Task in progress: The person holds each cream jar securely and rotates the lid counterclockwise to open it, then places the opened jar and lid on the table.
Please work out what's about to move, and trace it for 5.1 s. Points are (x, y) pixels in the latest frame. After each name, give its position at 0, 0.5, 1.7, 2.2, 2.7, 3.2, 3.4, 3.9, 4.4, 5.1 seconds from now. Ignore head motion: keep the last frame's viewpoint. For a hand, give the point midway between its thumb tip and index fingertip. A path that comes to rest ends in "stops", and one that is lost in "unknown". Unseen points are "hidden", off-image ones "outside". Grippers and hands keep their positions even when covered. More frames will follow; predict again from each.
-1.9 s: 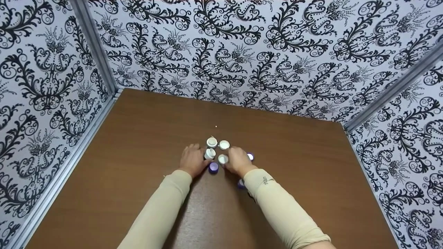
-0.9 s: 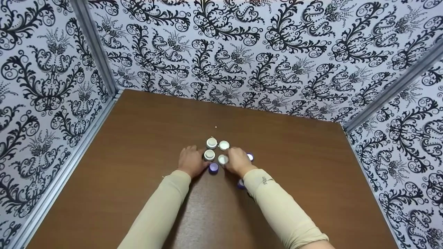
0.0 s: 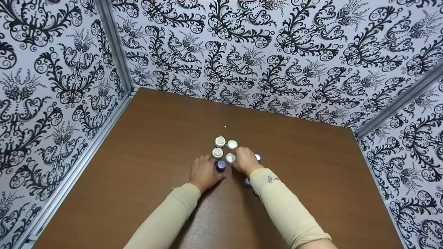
right hand: (235, 163) (235, 162) (235, 163) (233, 162) (229, 163) (226, 167) stops

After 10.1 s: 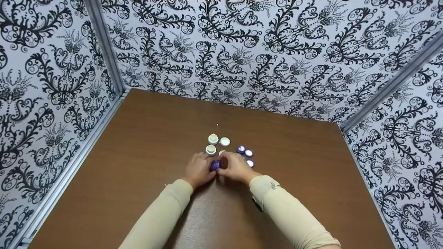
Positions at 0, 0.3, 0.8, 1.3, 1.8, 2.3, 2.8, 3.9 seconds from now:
left hand: (218, 167) (215, 168) (212, 168) (211, 169) stops

